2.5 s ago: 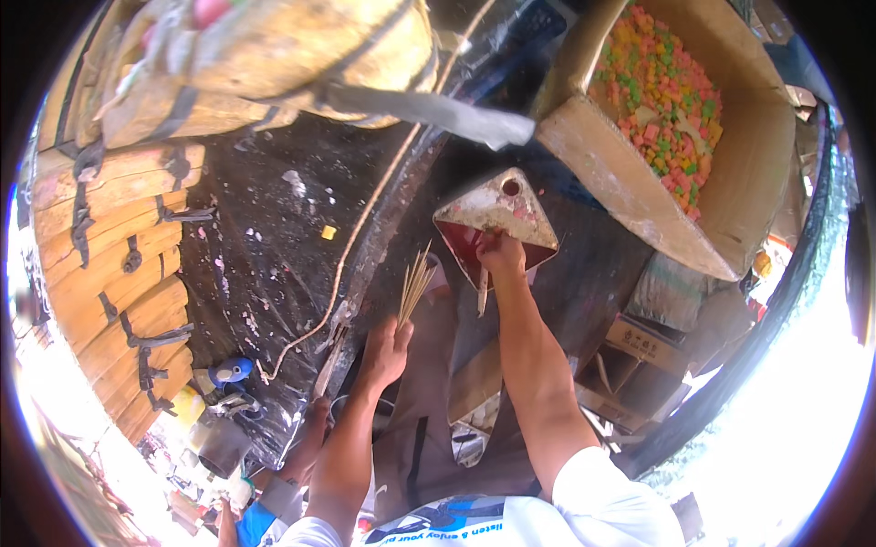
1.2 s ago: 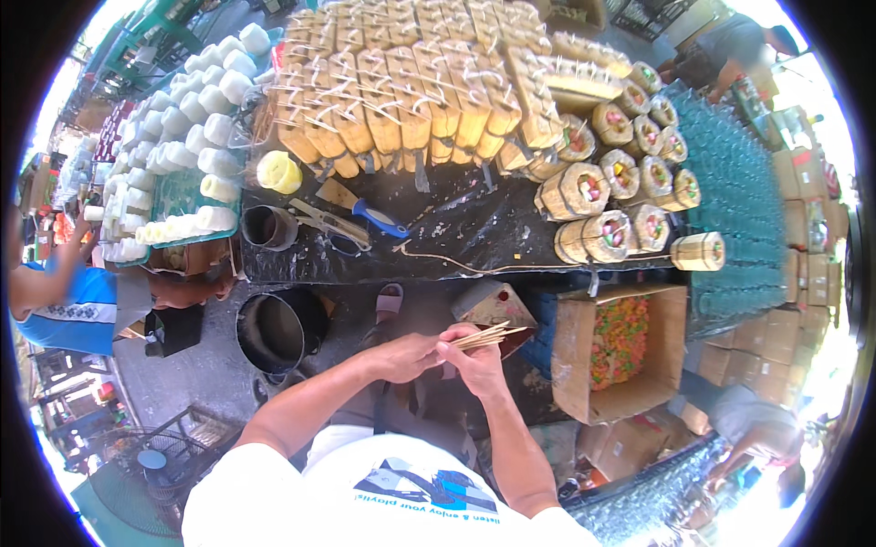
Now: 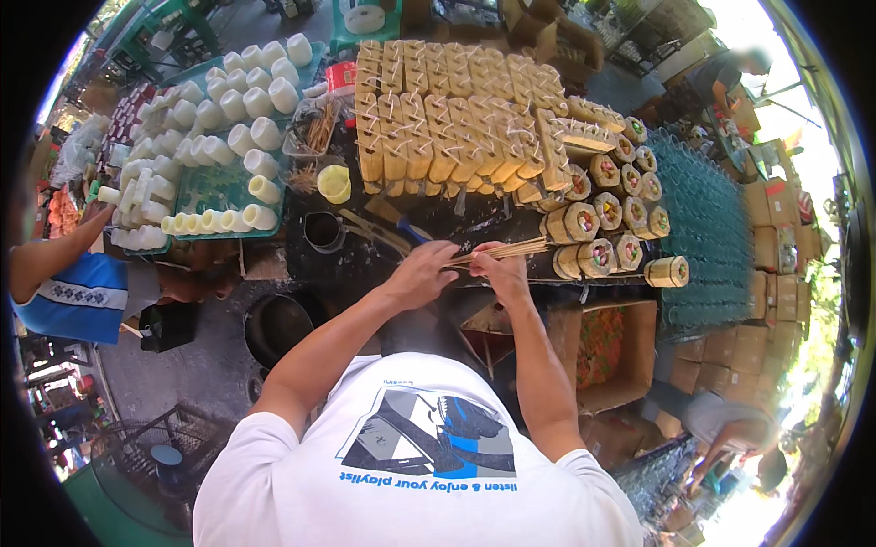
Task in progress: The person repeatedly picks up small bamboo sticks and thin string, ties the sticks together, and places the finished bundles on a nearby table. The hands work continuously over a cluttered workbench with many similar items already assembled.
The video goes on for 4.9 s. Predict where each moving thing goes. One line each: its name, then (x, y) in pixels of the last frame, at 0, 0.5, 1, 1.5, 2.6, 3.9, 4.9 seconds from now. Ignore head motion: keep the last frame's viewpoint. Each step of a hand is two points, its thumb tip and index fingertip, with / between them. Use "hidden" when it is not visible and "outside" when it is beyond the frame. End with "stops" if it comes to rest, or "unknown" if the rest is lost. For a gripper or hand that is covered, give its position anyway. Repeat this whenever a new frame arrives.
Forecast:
bundle of thin bamboo sticks: (495, 252) (462, 247) (435, 249) (434, 251) (436, 258) (441, 262) (477, 275)
left hand: (454, 273)/(456, 255) (434, 264)/(428, 272) (435, 252)/(427, 262) (429, 253)/(418, 258) (431, 261)/(424, 263) (427, 249)/(430, 255) (433, 251)/(436, 245)
right hand: (474, 252)/(475, 252) (487, 242)/(491, 225) (444, 253)/(446, 257) (436, 254)/(445, 263) (439, 265)/(447, 270) (445, 262)/(440, 273) (480, 245)/(476, 249)

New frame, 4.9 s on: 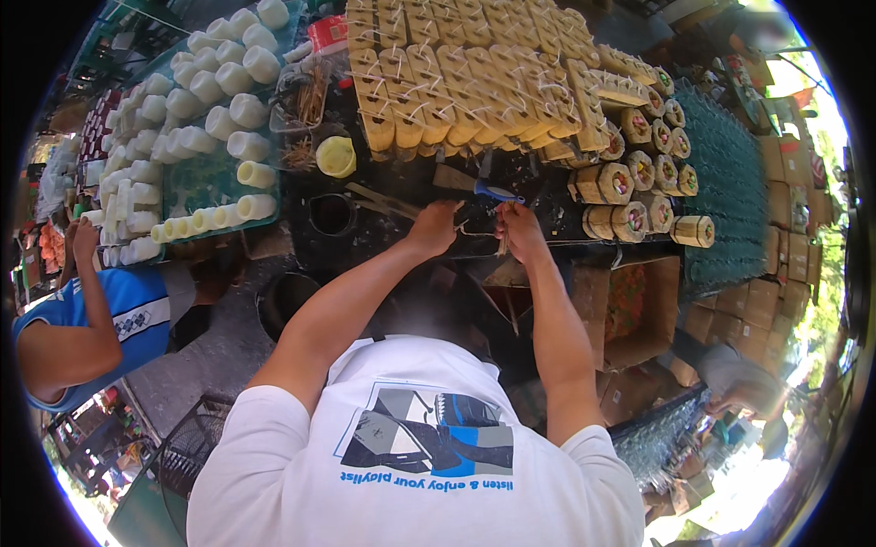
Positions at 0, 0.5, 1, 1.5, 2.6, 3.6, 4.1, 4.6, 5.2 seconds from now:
bundle of thin bamboo sticks: (502, 238) (482, 242) (468, 241) (452, 239) (455, 246) (451, 259) (447, 261) (446, 241) (442, 278)
metal scissors: (382, 198) (382, 198) (383, 189) (396, 186) stops
left hand: (454, 217)/(456, 208) (446, 224)/(448, 215) (402, 216)/(398, 211) (430, 239)/(426, 214) (459, 249)/(442, 259) (447, 266)/(434, 270) (434, 269)/(432, 266) (443, 249)/(440, 251) (433, 285)/(428, 292)
right hand: (504, 205)/(499, 210) (472, 236)/(477, 236) (419, 215)/(432, 192) (464, 211)/(458, 216) (461, 251)/(477, 259) (456, 263)/(462, 265) (455, 265)/(461, 265) (453, 250)/(455, 248) (446, 279)/(445, 281)

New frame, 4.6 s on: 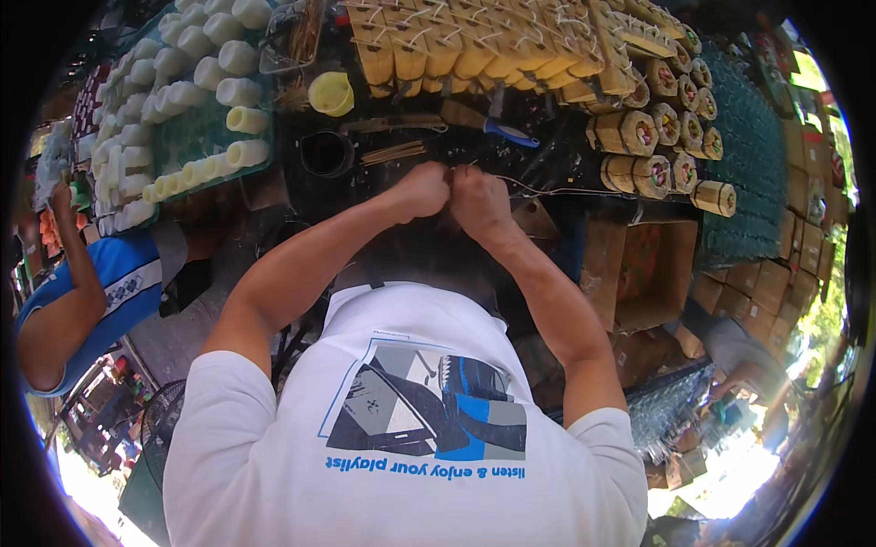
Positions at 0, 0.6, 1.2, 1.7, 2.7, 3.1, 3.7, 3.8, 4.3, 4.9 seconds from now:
bundle of thin bamboo sticks: (450, 178) (446, 217) (440, 175) (432, 175) (431, 159) (456, 131) stops
bundle of thin bamboo sticks: (393, 152) (393, 152) (393, 152) (393, 152) (393, 152) (401, 145) (415, 149) (416, 147) (426, 171) (417, 168)
left hand: (448, 186)/(444, 189) (435, 225)/(430, 232) (438, 175)/(437, 193) (428, 179)/(428, 186) (423, 154)/(439, 160) (394, 163)/(395, 147) (398, 162)/(401, 155) (399, 162)/(404, 158) (424, 182)/(428, 192) (424, 164)/(432, 168)
right hand: (458, 187)/(460, 184) (450, 218)/(449, 221) (447, 176)/(443, 186) (439, 175)/(442, 184) (434, 160)/(435, 153) (456, 137)/(461, 120) (439, 159)/(447, 150) (440, 158)/(447, 149) (429, 173)/(433, 145) (429, 159)/(432, 152)

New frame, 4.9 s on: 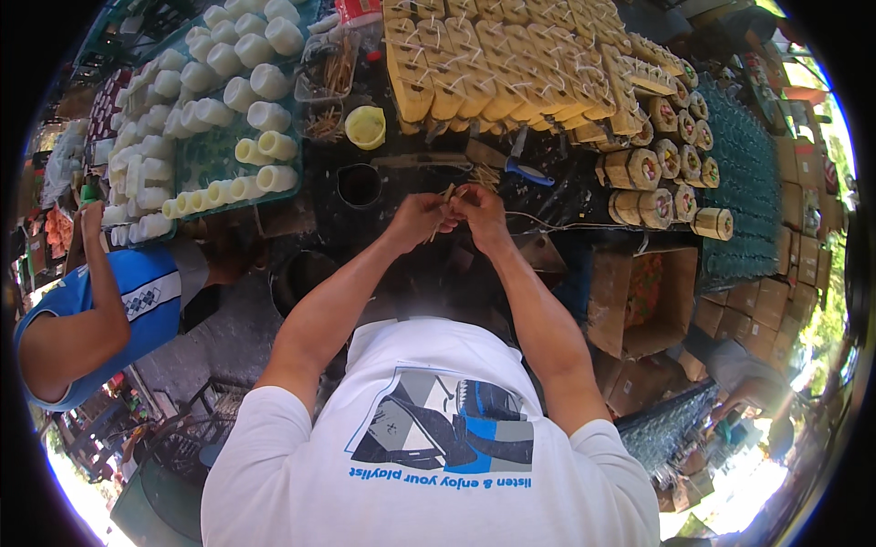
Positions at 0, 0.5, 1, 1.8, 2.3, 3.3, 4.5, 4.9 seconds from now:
bundle of thin bamboo sticks: (443, 209) (450, 205) (463, 212) (459, 220) (459, 238) (463, 236) (475, 212) (481, 188)
left hand: (449, 205)/(456, 209) (435, 193)/(435, 180) (448, 230)/(450, 225) (463, 225)/(466, 236) (456, 241)/(450, 249) (452, 242)/(445, 247) (469, 223)/(473, 217) (458, 217)/(462, 192)
right hand: (454, 200)/(455, 194) (468, 196)/(471, 195) (468, 207)/(470, 197) (465, 214)/(461, 203) (469, 237)/(473, 240) (467, 240)/(474, 243) (479, 211)/(475, 217) (478, 191)/(477, 190)

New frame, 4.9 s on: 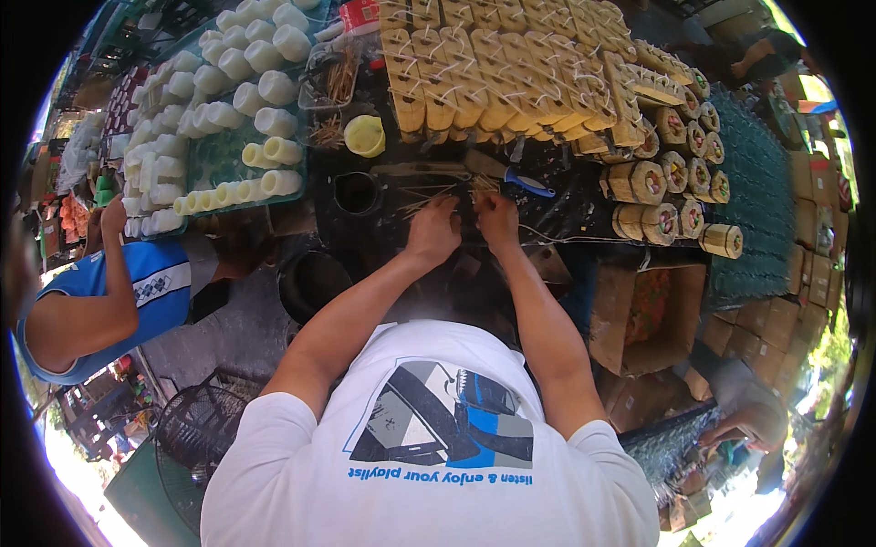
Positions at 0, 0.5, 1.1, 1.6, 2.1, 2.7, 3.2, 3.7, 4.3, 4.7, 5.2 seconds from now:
bundle of thin bamboo sticks: (428, 197) (440, 204) (462, 211) (461, 215) (463, 222) (456, 239) (464, 229) (463, 235) (462, 237) (469, 250) (457, 208)
left hand: (455, 225)/(460, 200) (427, 211)/(426, 204) (455, 220)/(459, 229) (464, 228)/(464, 235) (469, 223)/(467, 239) (456, 241)/(448, 251) (456, 229)/(452, 231) (454, 238)/(444, 240) (450, 248)/(441, 258) (462, 254)/(457, 263) (459, 206)/(466, 205)
right hand: (478, 199)/(477, 198) (459, 213)/(465, 196) (469, 209)/(474, 187) (469, 217)/(467, 195) (473, 211)/(469, 208) (463, 242)/(465, 239) (467, 233)/(477, 232) (465, 240)/(479, 239) (467, 249)/(474, 250) (473, 248)/(474, 259) (467, 211)/(470, 217)

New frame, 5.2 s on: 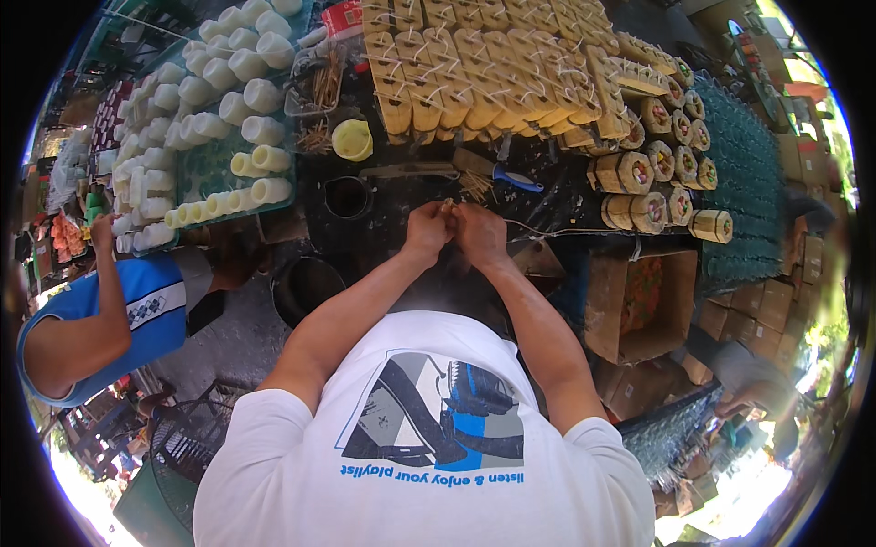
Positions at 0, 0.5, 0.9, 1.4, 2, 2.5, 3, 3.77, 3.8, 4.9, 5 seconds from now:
bundle of thin bamboo sticks: (448, 208) (447, 209) (455, 218) (439, 213) (440, 228) (416, 216) hidden hidden hidden hidden hidden
metal scissors: (412, 170) (412, 170) (412, 170) (412, 170) (412, 170) (412, 170) (412, 170) (393, 175) (393, 175) (502, 211) (500, 217)
left hand: (450, 206)/(457, 205) (440, 207)/(449, 208) (453, 221)/(460, 225) (438, 213)/(445, 220) (438, 226)/(443, 234) (421, 208)/(426, 214) (447, 214)/(438, 200) (377, 223)/(336, 212) (374, 221)/(335, 210) (451, 206)/(447, 204) (449, 208)/(449, 207)
right hand: (458, 211)/(461, 216) (461, 221)/(458, 233) (463, 215)/(454, 224) (458, 216)/(454, 216) (476, 219)/(468, 220) (460, 272)/(464, 271) (477, 204)/(484, 187) (418, 179)/(417, 168) (418, 178)/(417, 168) (497, 222)/(494, 210) (495, 227)/(493, 215)

